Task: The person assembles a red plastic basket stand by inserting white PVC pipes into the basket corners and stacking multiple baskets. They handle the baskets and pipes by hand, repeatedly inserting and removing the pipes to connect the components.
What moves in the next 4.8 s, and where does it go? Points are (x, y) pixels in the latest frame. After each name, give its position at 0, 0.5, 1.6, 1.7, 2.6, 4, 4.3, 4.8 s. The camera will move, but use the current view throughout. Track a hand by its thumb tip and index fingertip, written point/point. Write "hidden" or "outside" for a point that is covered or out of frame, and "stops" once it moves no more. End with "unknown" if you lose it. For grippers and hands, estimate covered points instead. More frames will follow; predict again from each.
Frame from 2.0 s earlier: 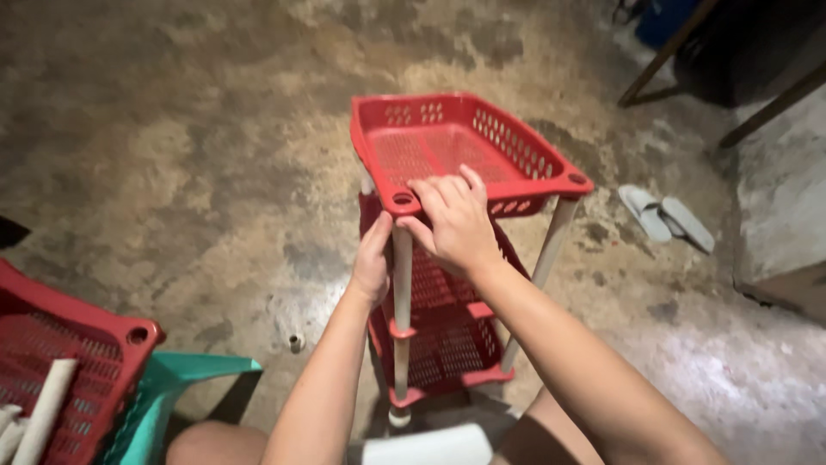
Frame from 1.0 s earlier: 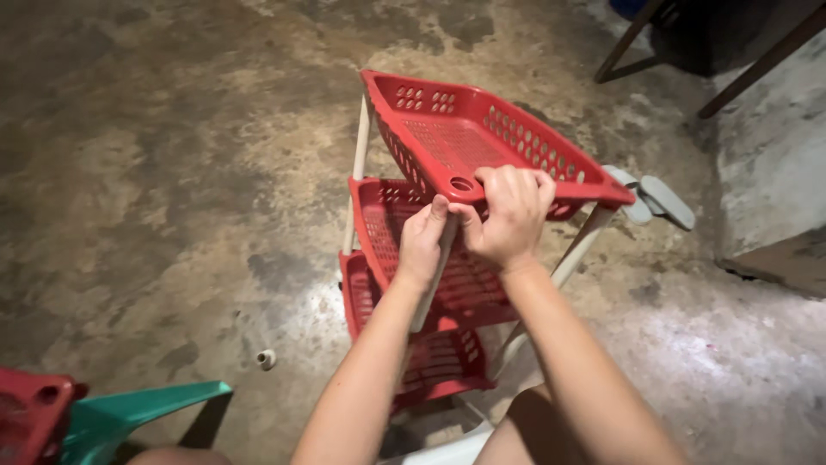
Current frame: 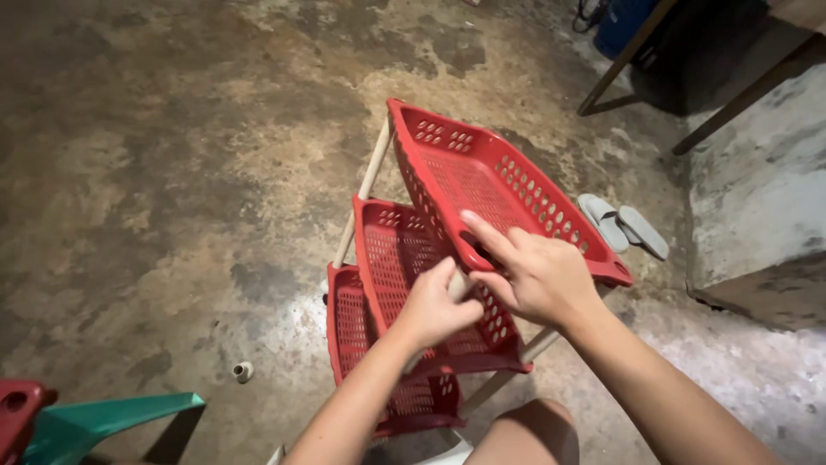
red plastic basket tray: (497, 194) (509, 200) (519, 335) (514, 332) (504, 336) (367, 223) (380, 230) (449, 227)
red basket stand with white pipes: (413, 310) (403, 312) (395, 283) (392, 285) (387, 289) (333, 325) (329, 330) (352, 313)
left hand: (477, 302)/(472, 273) (427, 222)/(417, 211) (381, 259)/(387, 267) (372, 267)/(377, 277) (353, 267)/(368, 278) (388, 344)/(385, 323) (383, 347)/(382, 333) (392, 314)/(387, 288)
right hand: (477, 279)/(471, 216) (424, 217)/(423, 162) (390, 329)/(424, 296) (396, 356)/(418, 304) (396, 367)/(417, 319) (404, 322)/(395, 306) (401, 314)/(404, 312) (409, 311)/(381, 264)

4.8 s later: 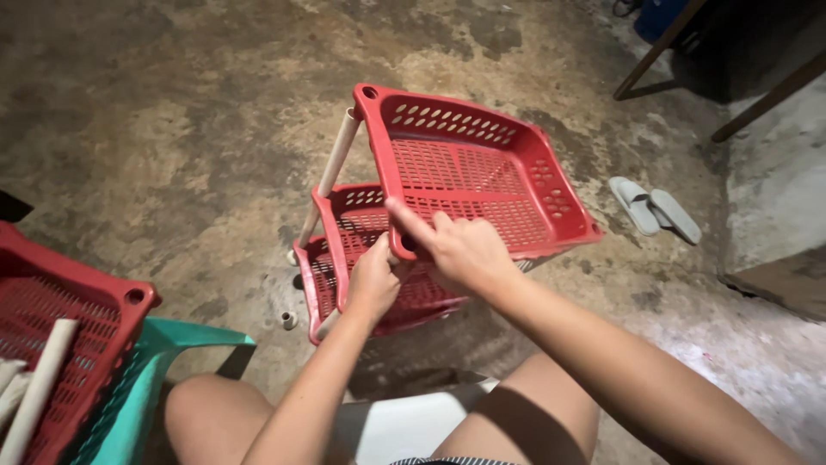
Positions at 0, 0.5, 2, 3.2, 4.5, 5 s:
red plastic basket tray: (467, 177) (518, 210) (435, 201) (439, 201) (466, 182) (480, 195)
red basket stand with white pipes: (374, 258) (387, 262) (384, 280) (387, 279) (388, 275) (384, 266)
left hand: (411, 261)/(407, 238) (434, 264)/(423, 256) (320, 203)/(283, 198) (445, 335)/(437, 313) (429, 275)/(414, 257) (434, 293)/(418, 293)
right hand: (427, 254)/(403, 210) (434, 280)/(427, 243) (516, 313)/(527, 304) (434, 333)/(428, 286) (418, 295)/(409, 259) (418, 313)/(414, 278)

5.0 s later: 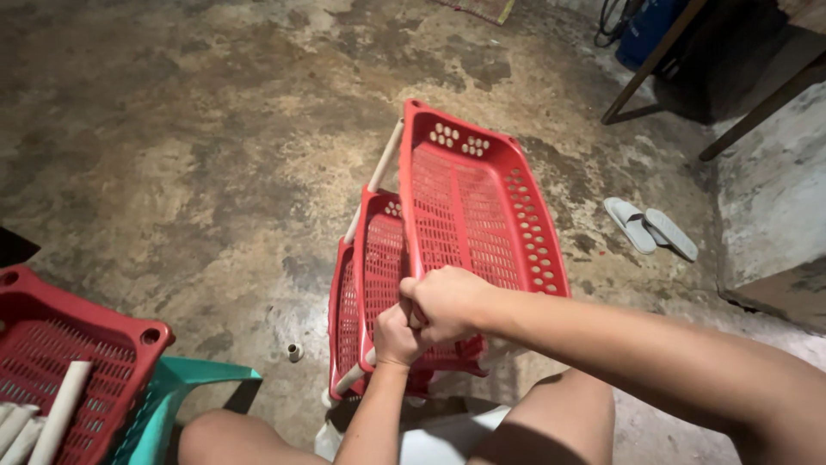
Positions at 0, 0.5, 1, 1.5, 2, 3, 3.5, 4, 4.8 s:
red plastic basket tray: (478, 217) (438, 206) (428, 234) (384, 208) (384, 208) (398, 224) (390, 212) (412, 144) (522, 125)
red basket stand with white pipes: (387, 291) (381, 292) (386, 297) (379, 318) (381, 315) (386, 319) (386, 309) (386, 285) (391, 298)
left hand: (437, 315)/(421, 316) (390, 328)/(380, 330) (346, 331)/(339, 327) (329, 336)/(285, 320) (420, 350)/(411, 351) (468, 364)/(460, 343) (448, 357)/(431, 334) (441, 366)/(434, 341) (433, 347)/(438, 337)
right hand: (423, 336)/(418, 301) (402, 341)/(390, 305) (410, 362)/(394, 302) (489, 347)/(491, 300) (436, 335)/(436, 306) (460, 367)/(447, 335) (458, 330)/(461, 306) (552, 183)/(524, 179) (663, 181)/(632, 176)

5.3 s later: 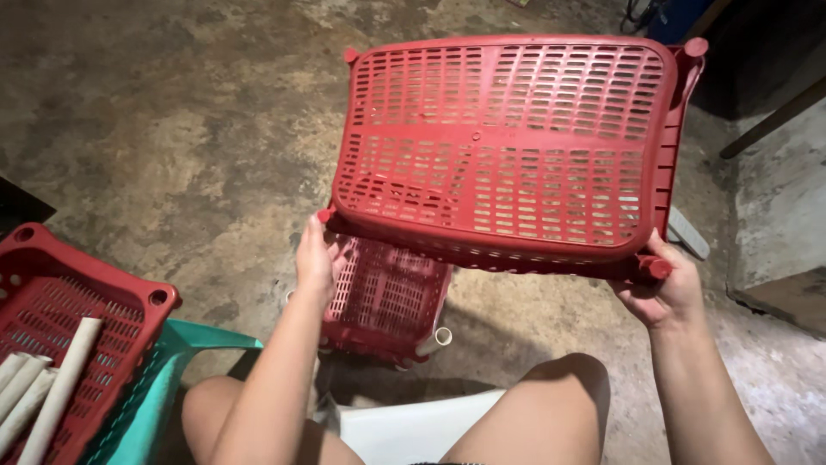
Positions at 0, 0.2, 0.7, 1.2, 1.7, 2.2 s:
red plastic basket tray: (503, 155) (508, 146) (483, 174) (427, 189) (409, 179) (381, 187)
left hand: (315, 221)/(326, 215) (319, 213)/(329, 205) (287, 152)/(343, 154) (329, 230)/(348, 218) (313, 254)/(325, 205) (299, 258)/(321, 232)
right hand: (654, 228)/(625, 218) (668, 223)/(637, 215) (594, 278)/(588, 242) (515, 321)/(509, 309) (478, 290)/(483, 235) (495, 242)/(517, 177)

